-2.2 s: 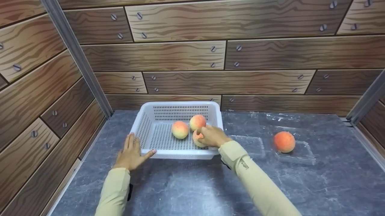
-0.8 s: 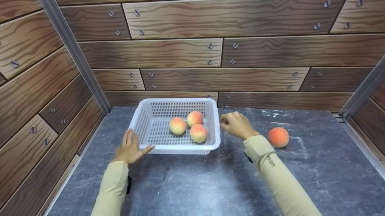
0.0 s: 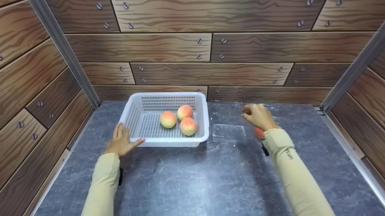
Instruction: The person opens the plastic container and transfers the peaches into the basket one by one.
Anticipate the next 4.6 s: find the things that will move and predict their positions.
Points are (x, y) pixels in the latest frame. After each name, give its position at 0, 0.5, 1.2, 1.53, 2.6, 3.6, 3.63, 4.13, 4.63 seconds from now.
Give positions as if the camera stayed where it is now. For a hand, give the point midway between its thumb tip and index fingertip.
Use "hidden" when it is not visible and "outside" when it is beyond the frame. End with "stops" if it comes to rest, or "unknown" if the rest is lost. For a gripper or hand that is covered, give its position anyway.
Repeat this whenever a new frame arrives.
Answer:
right hand: (246, 117) (259, 118) (265, 121) (266, 122) (264, 127) (263, 130) (263, 130) (262, 130) (260, 129)

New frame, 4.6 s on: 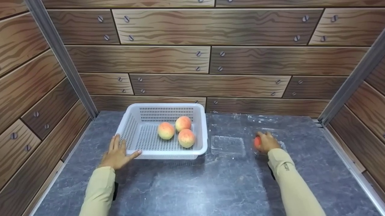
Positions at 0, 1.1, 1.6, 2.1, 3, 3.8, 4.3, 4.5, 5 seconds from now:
orange-red peach: (260, 143) (261, 144) (263, 140) (265, 137) (259, 131) (247, 123) (240, 123) (234, 122) (229, 123)
right hand: (259, 141) (261, 145) (262, 144) (264, 141) (257, 133) (247, 126) (240, 126) (235, 125) (229, 126)

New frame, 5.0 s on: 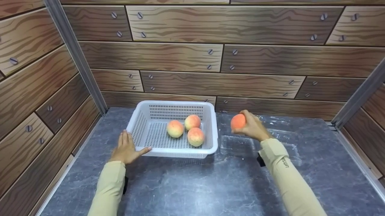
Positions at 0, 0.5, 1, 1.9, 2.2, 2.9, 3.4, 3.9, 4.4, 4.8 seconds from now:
orange-red peach: (239, 122) (235, 124) (225, 126) (221, 125) (218, 125) (212, 124) (205, 126) (202, 127) (198, 129) (194, 129)
right hand: (240, 126) (235, 129) (226, 131) (222, 128) (220, 128) (213, 127) (207, 128) (204, 130) (199, 131) (195, 132)

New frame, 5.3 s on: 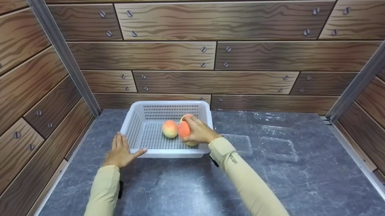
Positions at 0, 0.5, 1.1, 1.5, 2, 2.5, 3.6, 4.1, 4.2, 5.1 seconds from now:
orange-red peach: (185, 130) (183, 133) (180, 135) (178, 136) (177, 138) (177, 140) (173, 143) stops
right hand: (188, 134) (184, 136) (181, 138) (181, 137) (179, 138) (177, 140) (180, 141) stops

